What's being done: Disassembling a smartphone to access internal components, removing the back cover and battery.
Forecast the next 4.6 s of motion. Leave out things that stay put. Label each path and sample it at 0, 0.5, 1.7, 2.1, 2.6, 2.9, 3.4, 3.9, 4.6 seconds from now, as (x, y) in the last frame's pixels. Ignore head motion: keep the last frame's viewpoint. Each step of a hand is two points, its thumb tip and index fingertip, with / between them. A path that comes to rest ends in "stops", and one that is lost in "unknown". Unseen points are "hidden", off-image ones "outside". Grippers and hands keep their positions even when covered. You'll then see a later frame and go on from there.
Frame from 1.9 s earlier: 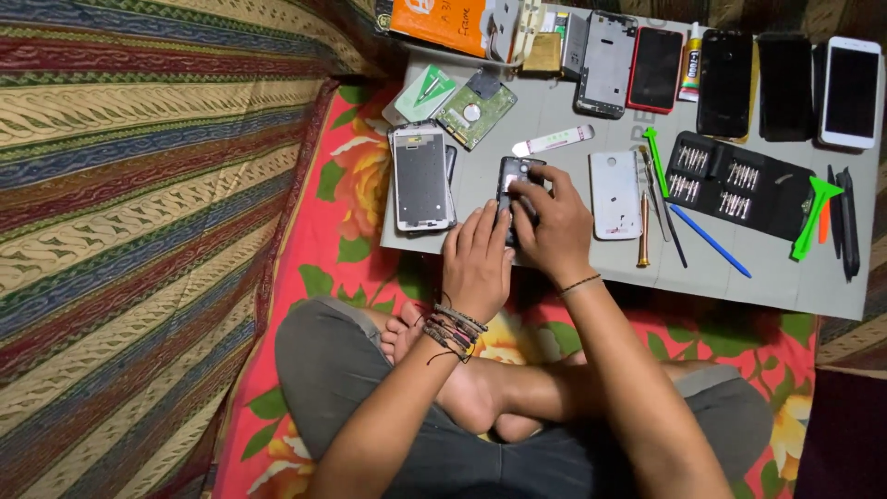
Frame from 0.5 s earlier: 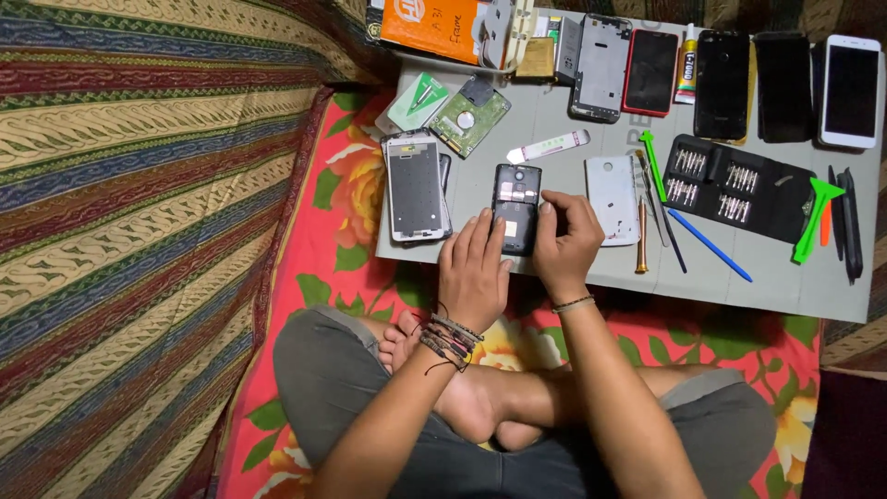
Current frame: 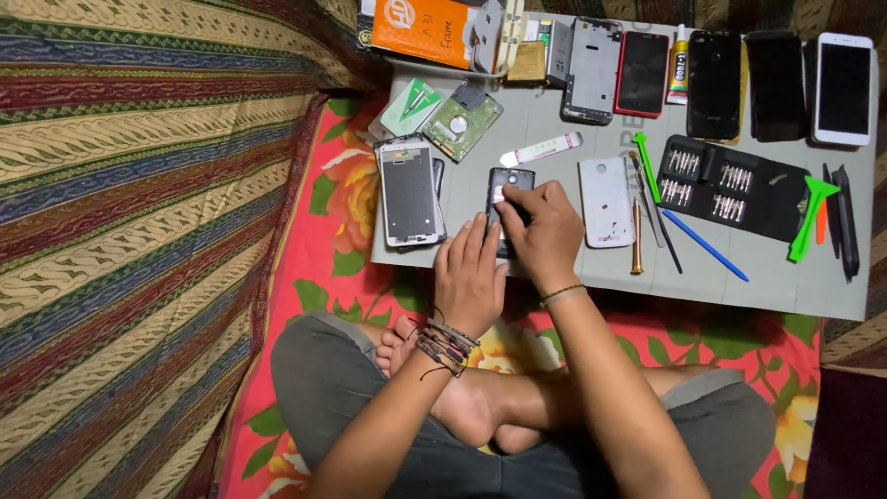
black smartphone without back cover: (509, 212) (509, 212) (509, 212) (509, 212) (509, 212) (509, 212) (517, 218) (515, 226) (510, 234)
gold precision screwdriver: (636, 237) (636, 237) (650, 247) (649, 259) (647, 268) (643, 267) (637, 271) stops
left hand: (506, 261)/(498, 222) (510, 266)/(501, 225) (516, 277)/(504, 229) (527, 287)/(511, 234) (554, 265)/(528, 204) (554, 266)/(522, 202) (561, 254)/(524, 200) (551, 260)/(525, 214) (521, 253)/(514, 223)
right hand: (501, 205)/(505, 191) (517, 208)/(517, 194) (641, 267)/(655, 251) (649, 282)/(645, 263) (646, 284)/(638, 271) (644, 285)/(636, 271) (639, 287)/(631, 274) stops

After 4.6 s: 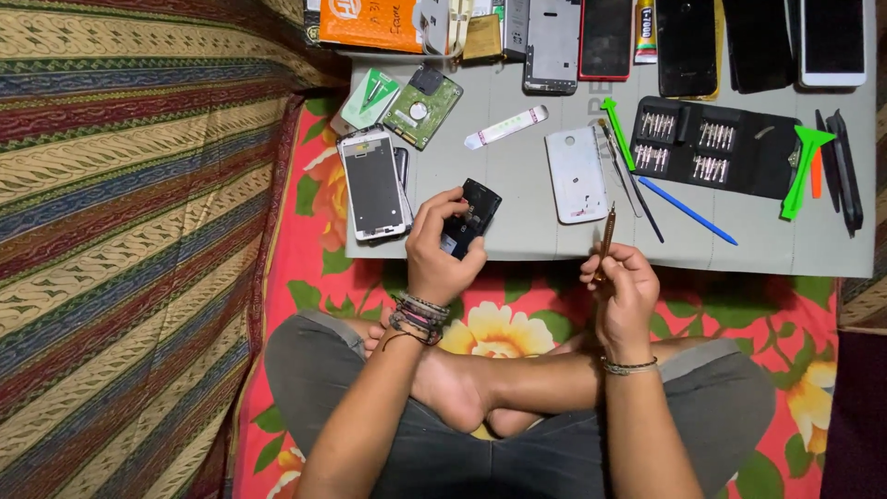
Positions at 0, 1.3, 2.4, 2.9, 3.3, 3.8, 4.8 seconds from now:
gold precision screwdriver: (606, 243) (603, 245) (556, 276) (496, 305) (502, 309) (554, 306) (652, 233)
left hand: (480, 239)/(468, 209) (466, 226)/(449, 195) (501, 272)/(491, 247) (471, 291)/(483, 286) (478, 306)/(489, 295) (501, 303)/(500, 284) (556, 248)/(550, 209)
right hand: (608, 260)/(602, 247) (606, 261)/(601, 249) (578, 289)/(562, 278) (535, 320)/(514, 296) (525, 327)/(515, 305) (567, 306)/(549, 294) (650, 226)/(657, 224)

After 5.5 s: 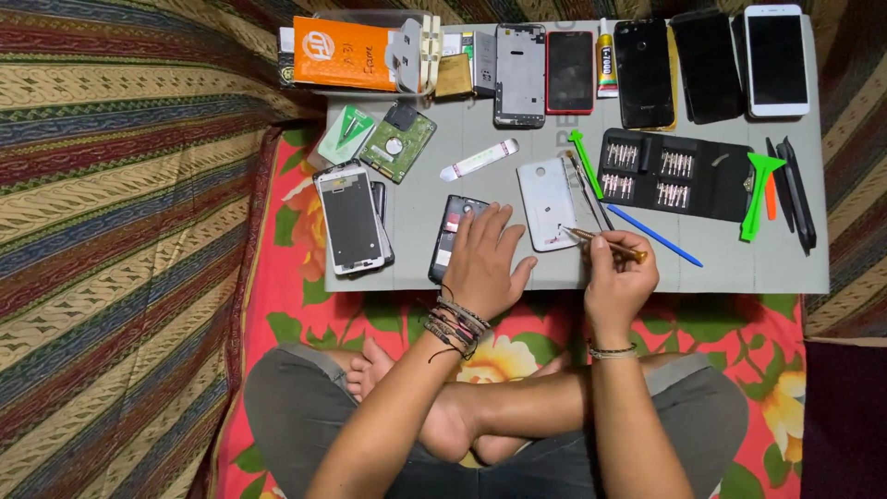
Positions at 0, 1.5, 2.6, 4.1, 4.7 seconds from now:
gold precision screwdriver: (607, 243) (601, 258) (504, 351) (510, 363) (507, 377)
left hand: (536, 256)/(521, 226) (529, 255)/(521, 223) (447, 355)/(450, 335) (437, 361)/(442, 349) (433, 372)/(437, 359)
right hand: (600, 237)/(607, 238) (596, 253)/(603, 254) (509, 353)/(508, 341) (508, 366)/(514, 356) (497, 380)/(508, 370)

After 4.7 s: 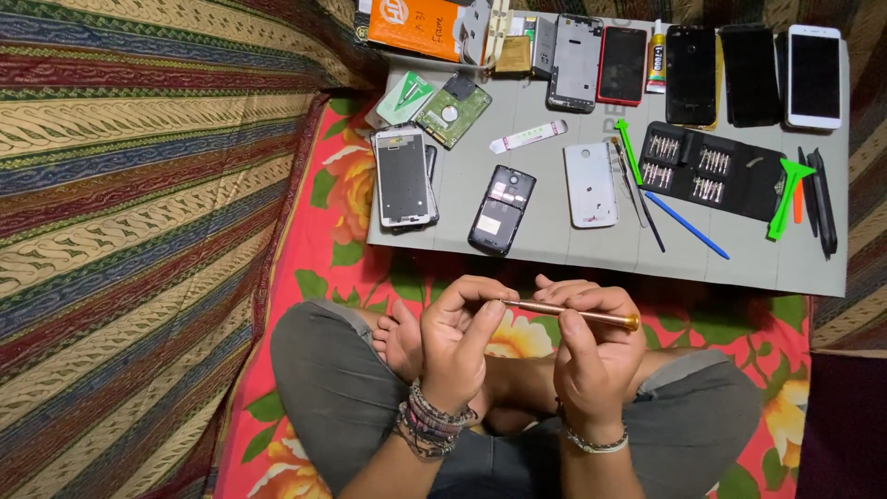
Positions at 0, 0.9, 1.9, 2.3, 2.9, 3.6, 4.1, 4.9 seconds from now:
gold precision screwdriver: (572, 313) (565, 310) (586, 205) (559, 189) (550, 185) (540, 180) (532, 180) (528, 182)
left hand: (497, 309)/(503, 296) (497, 313)/(502, 302) (508, 250)/(507, 221) stops
right hand: (563, 315)/(575, 306) (561, 308)/(567, 302) (572, 201)/(601, 190) (551, 187)/(568, 177) (542, 186)/(558, 173) (532, 184)/(537, 154) (528, 182)/(529, 163) (536, 185)/(546, 175)

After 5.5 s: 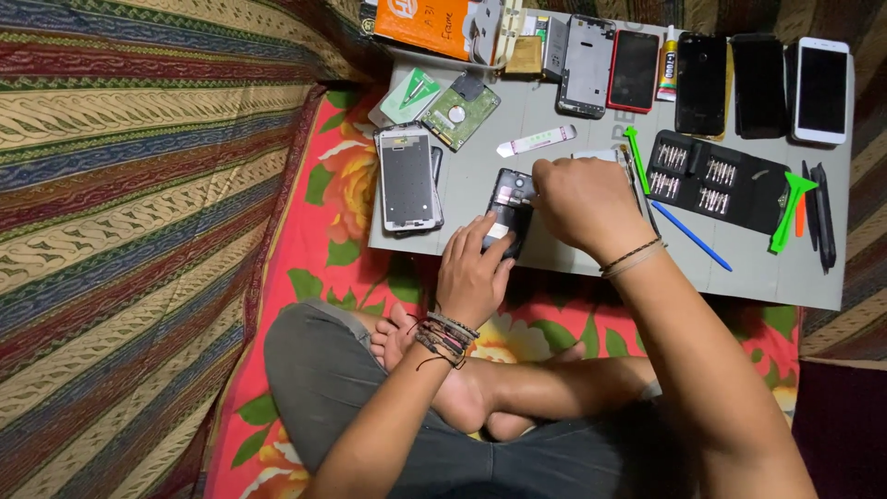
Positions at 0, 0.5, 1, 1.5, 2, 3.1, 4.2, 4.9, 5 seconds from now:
gold precision screwdriver: (534, 194) hidden hidden hidden hidden (547, 270) (556, 273) stops
left hand: (513, 258)/(511, 236) (513, 258)/(510, 239) (512, 257)/(511, 236) (513, 257)/(510, 235) (511, 260)/(513, 233) (498, 286)/(500, 248) stops
right hand: (544, 193)/(554, 187) (544, 197)/(553, 188) (547, 193)/(554, 188) (548, 194)/(554, 191) (547, 196)/(555, 196) (559, 281)/(542, 274) (546, 286)/(531, 301) stops

